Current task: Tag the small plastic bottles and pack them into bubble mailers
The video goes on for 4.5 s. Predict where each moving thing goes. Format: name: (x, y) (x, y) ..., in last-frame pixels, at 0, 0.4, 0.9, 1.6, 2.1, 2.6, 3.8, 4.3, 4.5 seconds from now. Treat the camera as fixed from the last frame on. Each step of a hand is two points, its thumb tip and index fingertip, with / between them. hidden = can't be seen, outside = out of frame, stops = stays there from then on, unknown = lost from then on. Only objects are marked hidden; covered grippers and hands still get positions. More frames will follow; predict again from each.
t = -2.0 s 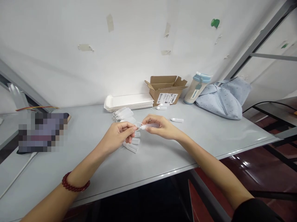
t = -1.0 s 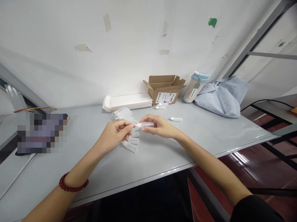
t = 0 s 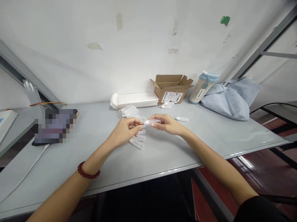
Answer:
small clear plastic bottle with white cap: (152, 122) (150, 125) (142, 120) (137, 129) (137, 128) hidden hidden hidden hidden
small clear plastic bottle with white cap: (182, 119) (182, 119) (182, 119) (180, 120) (161, 121) (154, 136) (149, 129) stops
left hand: (144, 127)/(143, 128) (143, 126)/(143, 131) (134, 121)/(134, 125) (129, 130)/(125, 137) (132, 118)/(129, 122) (143, 123)/(142, 124) (144, 125)/(143, 128) (145, 128)/(144, 131) (145, 129)/(145, 133)
right hand: (150, 125)/(148, 124) (150, 125)/(149, 129) (154, 120)/(155, 117) (179, 122)/(177, 119) (158, 122)/(156, 123) (147, 130)/(145, 131) (148, 126)/(145, 126) (145, 127)/(147, 129) (145, 127)/(147, 130)

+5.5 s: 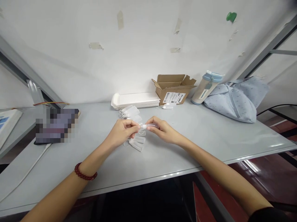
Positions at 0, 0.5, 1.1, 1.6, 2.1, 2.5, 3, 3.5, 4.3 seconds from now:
small clear plastic bottle with white cap: (148, 126) (148, 125) (148, 128) (150, 125) (144, 133) (139, 135) (138, 135) (138, 135) hidden
small clear plastic bottle with white cap: (168, 107) (168, 107) (168, 107) (168, 107) (168, 107) (168, 107) (169, 108) (169, 107) (154, 117)
left hand: (142, 128)/(140, 131) (140, 125)/(137, 132) (141, 129)/(137, 136) (142, 125)/(138, 132) (135, 132)/(131, 137) (130, 135)/(126, 141) (130, 129)/(123, 136) (132, 126)/(125, 134) (137, 123)/(137, 122)
right hand: (147, 127)/(148, 128) (147, 126)/(146, 126) (145, 129)/(147, 129) (147, 126)/(147, 126) (162, 107)/(162, 112) (173, 107)/(170, 106) (171, 110)/(167, 104) (172, 110)/(168, 104) (154, 119)/(151, 117)

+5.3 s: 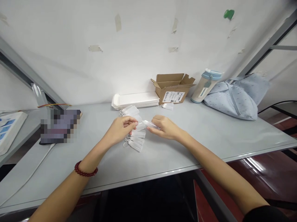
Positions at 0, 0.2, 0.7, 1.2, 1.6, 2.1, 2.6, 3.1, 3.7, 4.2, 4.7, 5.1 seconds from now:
small clear plastic bottle with white cap: (151, 125) (151, 126) (151, 127) (151, 128) (151, 128) (150, 130) (150, 131) (150, 129) (148, 130) (139, 124) stops
left hand: (138, 124)/(138, 124) (139, 124)/(138, 122) (139, 127)/(139, 128) (140, 125)/(140, 128) (140, 125)/(140, 128) (143, 129)/(141, 132) (144, 130)/(142, 134) (142, 127)/(139, 132) (141, 127)/(138, 131) (129, 122)/(126, 127) (129, 127)/(124, 133) (127, 120)/(123, 128)
right hand: (148, 128)/(157, 130) (148, 130)/(159, 131) (148, 130)/(160, 132) (147, 132)/(160, 134) (148, 132)/(161, 134) (148, 134)/(161, 134) (147, 134)/(161, 134) (146, 132)/(161, 132) (144, 133)/(156, 134) (165, 109)/(164, 109) (173, 110)/(170, 106) (170, 108)/(170, 108)

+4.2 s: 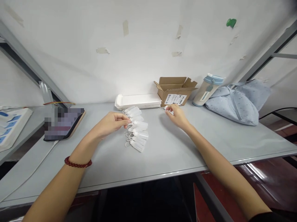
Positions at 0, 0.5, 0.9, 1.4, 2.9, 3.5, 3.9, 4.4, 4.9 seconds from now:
small clear plastic bottle with white cap: (170, 109) (170, 109) (169, 109) (155, 113) (149, 119) (146, 122) stops
left hand: (131, 122)/(128, 127) (131, 127)/(126, 133) (129, 120)/(125, 128) (139, 122)/(139, 117) (140, 122)/(140, 122) (139, 122)/(139, 121) (138, 120)/(138, 122) (139, 121)/(138, 126) (138, 120)/(136, 123)
right hand: (166, 111)/(166, 111) (174, 112)/(172, 109) (171, 110)/(171, 110) (162, 109)/(163, 118) (155, 115)/(159, 125) (152, 119)/(157, 129) (153, 117)/(157, 129) (153, 118)/(157, 130) (153, 118)/(155, 125)

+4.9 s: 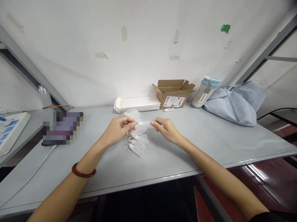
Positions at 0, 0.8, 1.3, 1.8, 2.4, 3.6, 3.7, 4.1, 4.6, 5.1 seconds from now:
small clear plastic bottle with white cap: (145, 124) (138, 124) (138, 124) hidden hidden hidden hidden hidden hidden hidden
small clear plastic bottle with white cap: (170, 110) (170, 111) (171, 114) (158, 118) (151, 124) (151, 124) (151, 125) stops
left hand: (137, 122)/(135, 126) (127, 121)/(127, 122) (127, 120)/(128, 121) (137, 121)/(138, 120) (141, 121)/(141, 124) (140, 121)/(141, 125) (140, 122)/(141, 125) (140, 122)/(141, 126) (142, 123)/(142, 128) (143, 125)/(143, 130)
right hand: (152, 121)/(154, 127) (171, 115)/(168, 109) (172, 115)/(170, 113) (157, 120)/(157, 118) (151, 126)/(149, 123) (150, 127)/(149, 124) (150, 128)/(149, 124) (150, 127)/(149, 124) (151, 128)/(149, 126) (151, 129)/(149, 129)

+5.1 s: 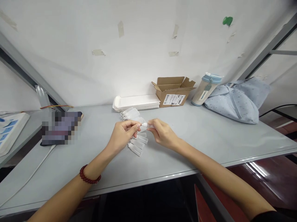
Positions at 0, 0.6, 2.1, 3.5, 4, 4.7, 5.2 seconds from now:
small clear plastic bottle with white cap: (149, 126) (148, 125) (137, 121) stops
white bubble mailer: (136, 101) (136, 101) (135, 101) (163, 122) (173, 112) (171, 113) (170, 114)
left hand: (142, 124)/(142, 129) (139, 122)/(138, 127) (121, 115)/(122, 118) (143, 123)/(142, 122) (126, 124)/(126, 124) (128, 130)/(128, 132) (130, 126)/(128, 127)
right hand: (150, 128)/(148, 128) (148, 127)/(146, 125) (149, 102)/(148, 105) (150, 133)/(146, 109) (161, 115)/(158, 102) (158, 118)/(158, 100) (158, 118)/(157, 102)

